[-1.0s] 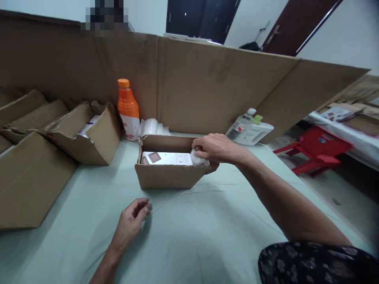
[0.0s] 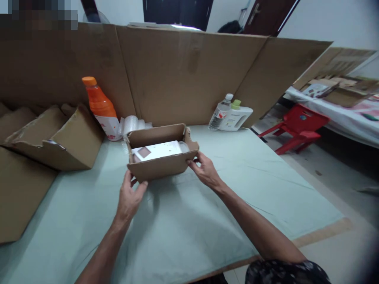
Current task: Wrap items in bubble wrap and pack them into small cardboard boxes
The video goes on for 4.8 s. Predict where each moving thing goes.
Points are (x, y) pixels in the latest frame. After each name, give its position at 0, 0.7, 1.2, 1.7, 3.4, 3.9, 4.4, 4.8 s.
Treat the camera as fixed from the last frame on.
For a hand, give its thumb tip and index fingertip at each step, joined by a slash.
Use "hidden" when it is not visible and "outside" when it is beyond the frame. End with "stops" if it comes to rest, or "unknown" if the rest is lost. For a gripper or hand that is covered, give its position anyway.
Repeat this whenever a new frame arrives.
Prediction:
bubble wrap bundle: (184, 147) (157, 155) (55, 165) (42, 176) hidden hidden (39, 156) (39, 156)
small cardboard box with white cartons: (161, 156) (135, 172) (19, 211) outside (22, 197) (15, 197) stops
left hand: (145, 180)/(137, 168) (124, 211)/(111, 195) (55, 249)/(12, 250) (39, 267)/outside unknown
right hand: (186, 162)/(184, 156) (165, 170)/(166, 159) (85, 187)/(85, 169) (77, 201)/(77, 182) (80, 208)/(72, 196) (83, 199)/(74, 196) (95, 177)/(89, 177) (38, 151)/(33, 150)

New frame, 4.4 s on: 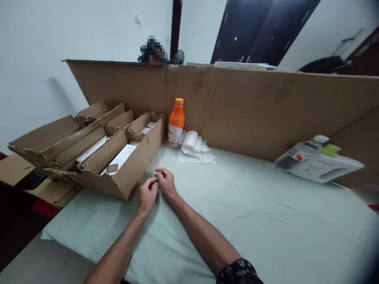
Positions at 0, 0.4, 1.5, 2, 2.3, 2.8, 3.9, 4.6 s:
bubble wrap bundle: (135, 144) (135, 144) (134, 138) (177, 161) (193, 174) (210, 170) stops
right hand: (158, 172)/(153, 170) (143, 142)/(139, 140) (138, 128)/(135, 131) (189, 163)/(188, 163) (202, 176)/(202, 176) (226, 173)/(221, 169) (149, 124)/(152, 128) (151, 132)/(150, 130)

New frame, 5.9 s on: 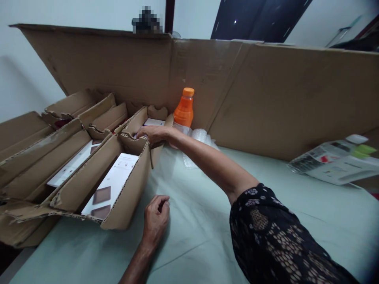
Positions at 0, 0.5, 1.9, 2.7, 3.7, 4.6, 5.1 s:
left hand: (167, 201)/(171, 201) (166, 202)/(170, 200) (161, 204)/(167, 202) (113, 236)/(87, 224) (125, 220)/(85, 218) (122, 220)/(84, 217) (125, 220)/(88, 214)

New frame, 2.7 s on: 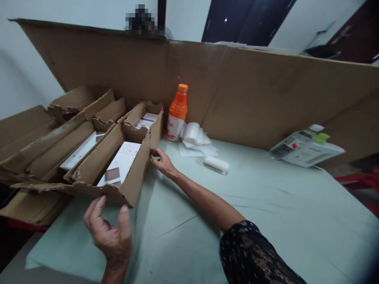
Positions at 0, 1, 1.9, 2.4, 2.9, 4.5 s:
left hand: (126, 205)/(104, 197) (133, 197)/(101, 193) (131, 197)/(100, 192) (132, 198)/(101, 193) (134, 199)/(103, 193) (139, 207)/(105, 193)
right hand: (150, 160)/(148, 152) (150, 159)/(150, 154) (147, 161)/(147, 152) (154, 176)/(150, 166) (153, 176)/(148, 165) (214, 169)/(211, 160)

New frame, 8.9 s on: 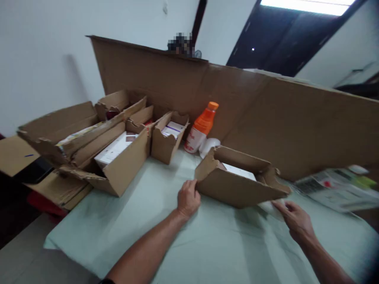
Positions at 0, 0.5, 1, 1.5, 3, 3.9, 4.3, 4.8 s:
bubble wrap bundle: (271, 207) outside outside outside outside outside (260, 279) outside
left hand: (194, 191)/(198, 180) (194, 193)/(193, 183) (203, 188)/(195, 178) (234, 265)/(230, 248) outside outside outside outside
right hand: (268, 192)/(273, 202) outside/(278, 257) (248, 205)/(245, 188) (248, 235)/(243, 229) (263, 229)/(256, 221) (252, 237)/(245, 227) outside outside

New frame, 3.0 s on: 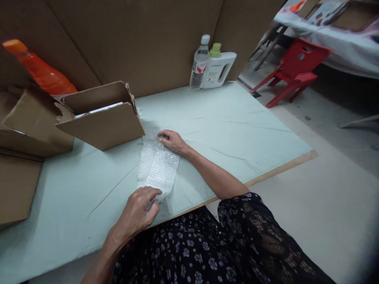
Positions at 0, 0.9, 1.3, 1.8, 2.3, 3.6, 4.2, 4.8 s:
bubble wrap bundle: (159, 167) (148, 174) (148, 173) (143, 174) (144, 170) (144, 188) (157, 173) (122, 123)
small cardboard box with white cartons: (102, 118) (102, 118) (102, 118) (102, 118) (102, 118) (102, 118) (106, 116) (109, 147)
left hand: (154, 200)/(162, 195) (156, 206)/(158, 199) (146, 216)/(149, 199) (139, 194)/(139, 180) (140, 180)/(133, 166) (141, 187)/(133, 175) (96, 121)/(94, 109) (108, 163)/(117, 158)
right hand: (160, 138)/(157, 136) (154, 150)/(151, 146) (165, 192)/(155, 188) (159, 182)/(157, 184) (156, 186)/(151, 182) (155, 187)/(153, 166) (166, 173)/(161, 163) (144, 114)/(138, 115)

